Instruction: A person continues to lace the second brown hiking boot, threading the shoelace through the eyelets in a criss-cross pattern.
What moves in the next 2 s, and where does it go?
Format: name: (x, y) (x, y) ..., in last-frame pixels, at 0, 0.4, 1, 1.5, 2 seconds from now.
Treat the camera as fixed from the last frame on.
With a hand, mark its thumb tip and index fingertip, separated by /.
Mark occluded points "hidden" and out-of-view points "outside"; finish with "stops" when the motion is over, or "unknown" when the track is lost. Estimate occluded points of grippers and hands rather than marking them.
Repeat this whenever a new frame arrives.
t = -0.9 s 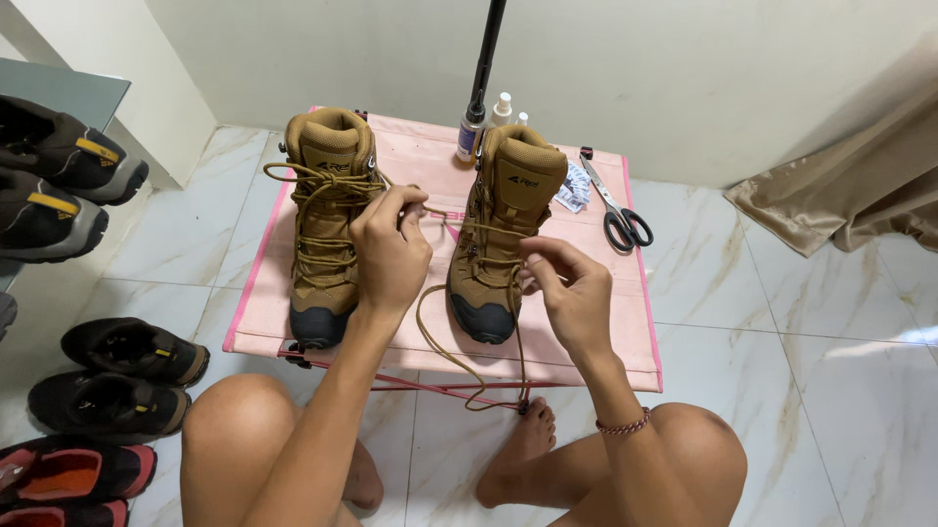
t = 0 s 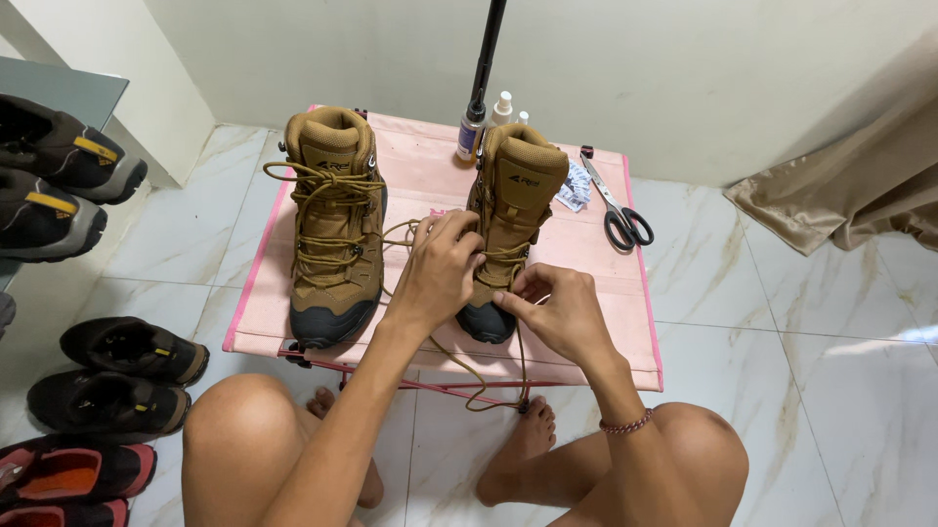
left hand: (479, 251)/(484, 249) (471, 225)/(480, 228) (524, 262)/(518, 276) (481, 251)/(469, 236) (456, 257)/(450, 254)
right hand: (498, 298)/(513, 291) (539, 265)/(531, 281) (515, 289)/(509, 274) (529, 274)/(529, 254) (520, 280)/(519, 261)

